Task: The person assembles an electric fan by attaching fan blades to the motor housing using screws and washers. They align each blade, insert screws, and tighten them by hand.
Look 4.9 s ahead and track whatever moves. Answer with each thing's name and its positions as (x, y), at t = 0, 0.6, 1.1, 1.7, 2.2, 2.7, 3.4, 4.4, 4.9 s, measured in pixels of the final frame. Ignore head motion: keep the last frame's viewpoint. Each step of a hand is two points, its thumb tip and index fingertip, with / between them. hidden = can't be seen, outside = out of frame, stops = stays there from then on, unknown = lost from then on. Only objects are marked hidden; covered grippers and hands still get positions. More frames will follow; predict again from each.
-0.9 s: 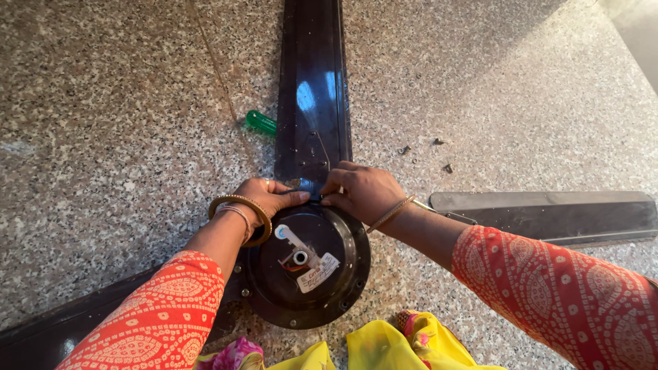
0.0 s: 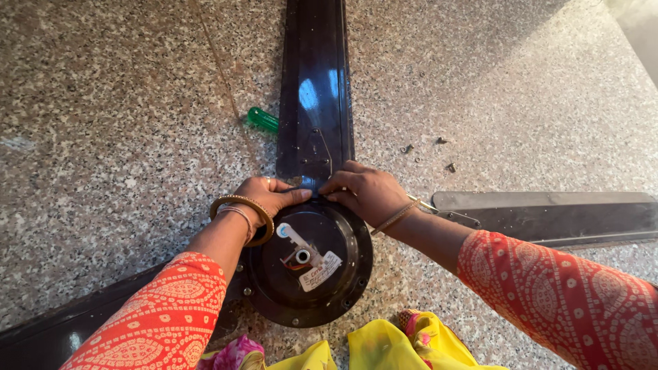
left hand: (308, 196)/(294, 199) (308, 195)/(296, 198) (307, 195)/(295, 199) (307, 196)/(295, 199) (307, 197)/(295, 200) (308, 196)/(297, 200) (308, 197)/(297, 200) (291, 166)/(259, 158) (369, 157)/(375, 143)
right hand: (328, 199)/(325, 190) (331, 198)/(328, 191) (329, 198)/(320, 187) (328, 196)/(333, 190) (325, 200)/(333, 192) (326, 202)/(332, 192) (329, 202)/(323, 190) (383, 178)/(375, 173) (445, 174)/(444, 159)

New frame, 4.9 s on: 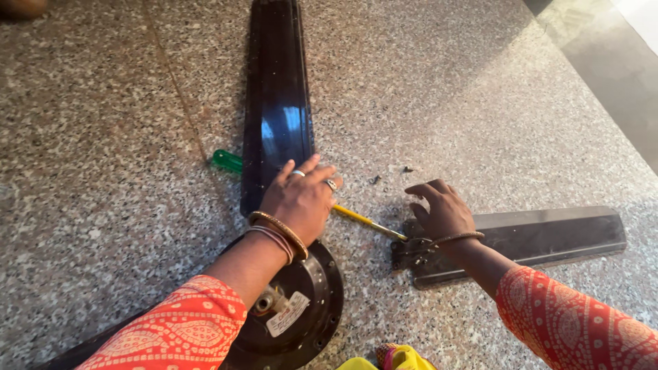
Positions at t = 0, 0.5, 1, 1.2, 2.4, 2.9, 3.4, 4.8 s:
small dark metal screw: (417, 197) (417, 197) (420, 193) (419, 197) (375, 191) (370, 187) (365, 193) hidden
left hand: (333, 198)/(338, 183) (355, 217)/(361, 197) (368, 223)/(373, 200) (375, 220)/(377, 200) (378, 198)/(376, 190) (370, 192)/(368, 188) (364, 196)/(358, 195) (358, 204)/(353, 202)
right hand: (411, 206)/(409, 191) (415, 200)/(415, 186) (415, 200)/(415, 186) (414, 200)/(415, 193) (382, 191)/(369, 196) (393, 184)/(384, 182) (394, 196)/(387, 187) (391, 213)/(396, 213)

